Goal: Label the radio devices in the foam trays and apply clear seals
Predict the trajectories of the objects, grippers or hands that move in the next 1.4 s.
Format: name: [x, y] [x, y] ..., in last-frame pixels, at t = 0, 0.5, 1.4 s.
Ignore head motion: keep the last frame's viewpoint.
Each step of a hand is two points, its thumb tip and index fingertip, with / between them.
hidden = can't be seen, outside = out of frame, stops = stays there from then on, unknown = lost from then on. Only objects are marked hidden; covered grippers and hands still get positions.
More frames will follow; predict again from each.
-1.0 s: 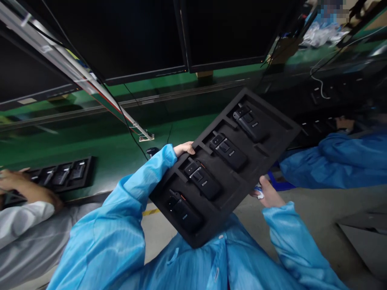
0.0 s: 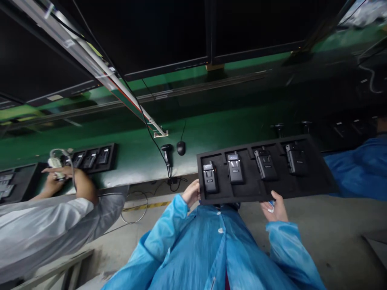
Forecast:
black foam tray with four radios: [261, 169] [269, 180] [242, 180]
small white and blue item: [271, 208] [274, 223] [265, 215]
left hand: [199, 181]/[204, 181] [217, 191]/[204, 179] [188, 231]/[188, 226]
right hand: [271, 193]/[271, 196] [276, 205]/[274, 207] [254, 202]/[260, 206]

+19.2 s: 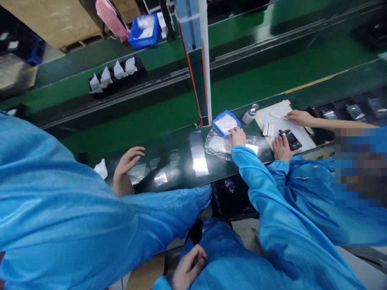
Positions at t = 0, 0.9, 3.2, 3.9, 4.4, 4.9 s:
white wiping cloths: [226, 123] [226, 123] [224, 123] [229, 120] [195, 188] outside
right hand: [231, 134]/[229, 132] [225, 129]/[225, 128] [225, 125]/[226, 124] [233, 112]/[233, 114] [181, 203]/[179, 187] outside

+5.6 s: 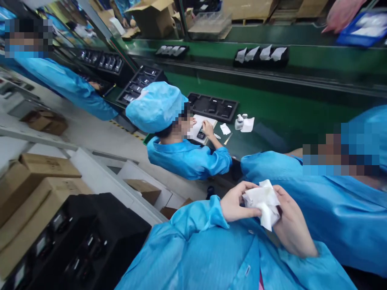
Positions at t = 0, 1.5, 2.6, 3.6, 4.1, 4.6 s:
white wiping cloths: [263, 203] [82, 122] [81, 104] [13, 109] outside outside
left hand: [264, 217]/[258, 190] [84, 119]/[89, 117] [74, 100]/[90, 108] [9, 106]/[17, 111] outside outside
right hand: [270, 192]/[267, 194] [96, 136]/[101, 137] [76, 100]/[84, 104] [23, 106]/[31, 112] outside/[1, 119] outside

